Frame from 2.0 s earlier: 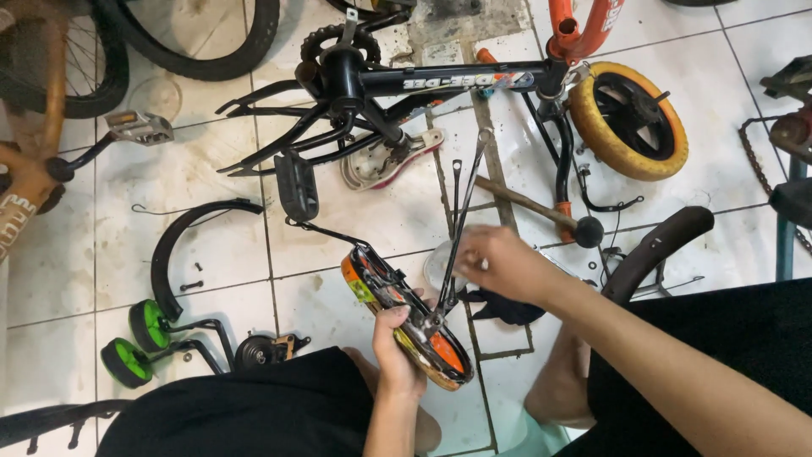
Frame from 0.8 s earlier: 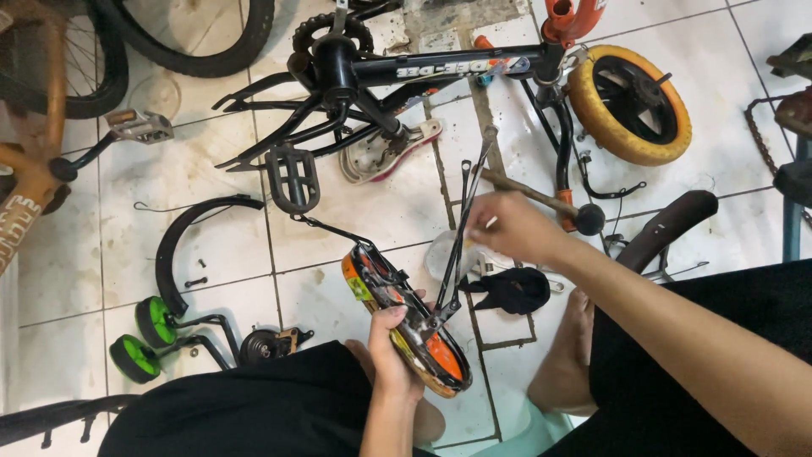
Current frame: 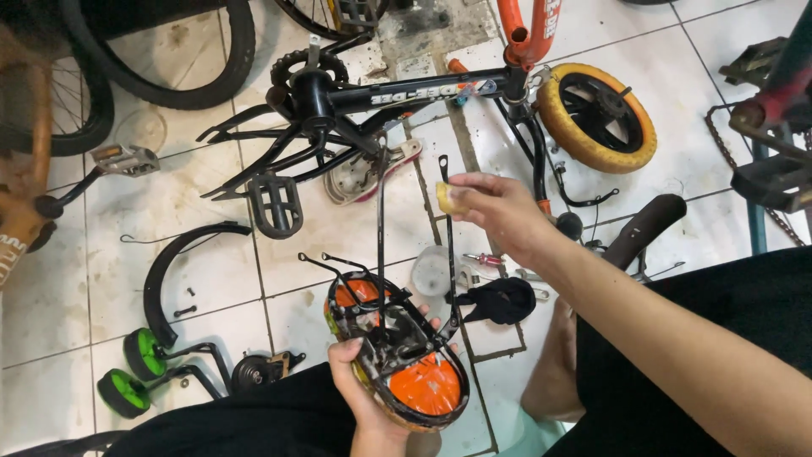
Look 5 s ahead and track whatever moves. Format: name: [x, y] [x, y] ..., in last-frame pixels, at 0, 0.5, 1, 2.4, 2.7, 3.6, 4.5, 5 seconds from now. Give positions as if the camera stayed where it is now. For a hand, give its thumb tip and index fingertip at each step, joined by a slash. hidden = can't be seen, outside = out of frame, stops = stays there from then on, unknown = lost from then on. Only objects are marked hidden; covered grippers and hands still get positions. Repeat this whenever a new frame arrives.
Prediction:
bicycle rear rack with colorful padded seat: [396, 347] [389, 349] [374, 329] [382, 310] [385, 312] [403, 316] [392, 305] [393, 302]
small yellow sponge: [448, 198] [434, 207] [443, 212] [415, 288] [422, 303] hidden hidden [432, 265]
left hand: [357, 339]/[402, 301] [344, 341]/[396, 303] [335, 321]/[369, 293] [347, 298]/[356, 279] [346, 298]/[357, 278] [364, 300]/[373, 282] [349, 294]/[361, 273] [351, 286]/[362, 267]
right hand: [452, 194]/[446, 184] [439, 208]/[431, 215] [443, 206]/[428, 217] [420, 292]/[414, 285] [427, 293]/[418, 295] [415, 301]/[410, 296] [436, 261]/[421, 260] [404, 280]/[406, 285]

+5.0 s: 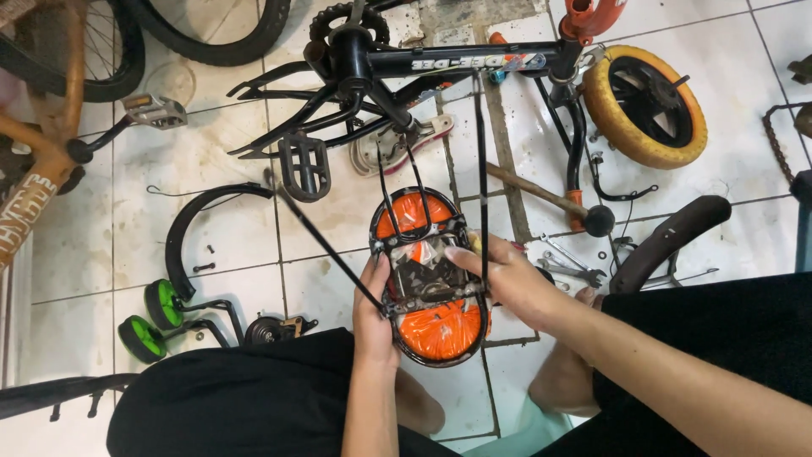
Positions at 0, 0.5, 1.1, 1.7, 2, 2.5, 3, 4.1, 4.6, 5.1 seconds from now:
bicycle rear rack with colorful padded seat: [429, 275] [446, 251] [435, 258] [448, 270] [432, 277] [415, 269] [423, 263] [420, 263] [397, 257] [388, 259]
small yellow sponge: [475, 241] [493, 233] [472, 255] [455, 254] [446, 254] [431, 253] [399, 300] [443, 246] [412, 323] [433, 295]
left hand: [388, 254]/[398, 237] [416, 283]/[369, 239] [432, 289]/[373, 256] [395, 296]/[409, 264] [373, 297]/[424, 266] [365, 290]/[412, 257] [372, 285]/[406, 273] [368, 287]/[415, 256] [345, 285]/[384, 252] [341, 287]/[378, 252]
right hand: [444, 253]/[443, 260] [466, 239]/[470, 244] [444, 266]/[460, 256] [448, 261]/[445, 252] [444, 288]/[431, 279] [441, 282]/[425, 257] [416, 319]/[401, 299] [436, 265]/[435, 257] [415, 327]/[411, 320] [437, 306]/[433, 303]

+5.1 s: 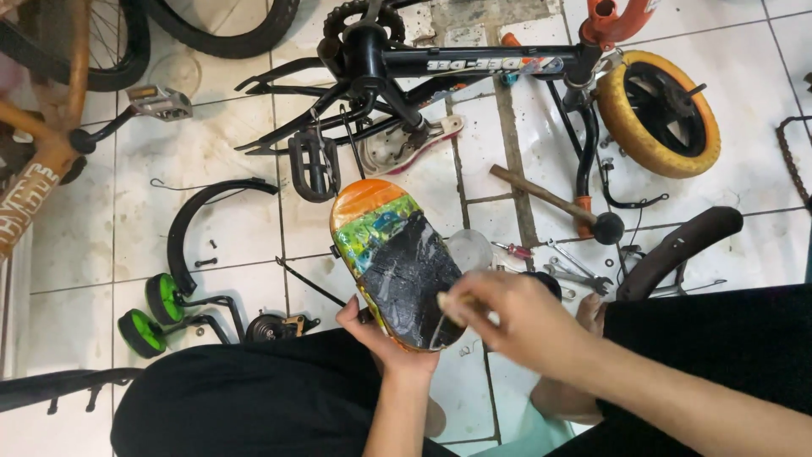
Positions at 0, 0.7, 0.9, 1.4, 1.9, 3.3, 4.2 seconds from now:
bicycle rear rack with colorful padded seat: [400, 264] [404, 262] [412, 263] [436, 266] [453, 269] [475, 283] [500, 291]
small yellow sponge: [448, 305] [438, 324] [445, 294] [421, 315] [453, 256] [451, 281] [505, 229]
left hand: [351, 291]/[388, 256] [355, 287]/[397, 258] [356, 282]/[406, 258] [382, 279]/[431, 260] [400, 282]/[449, 264] [415, 292]/[469, 280] [466, 304]/[448, 273]
right hand: [452, 316]/[448, 312] [437, 330]/[429, 312] [442, 310]/[432, 297] [426, 315]/[414, 307] [446, 271]/[442, 263] [461, 276]/[457, 273] [508, 244]/[509, 241]

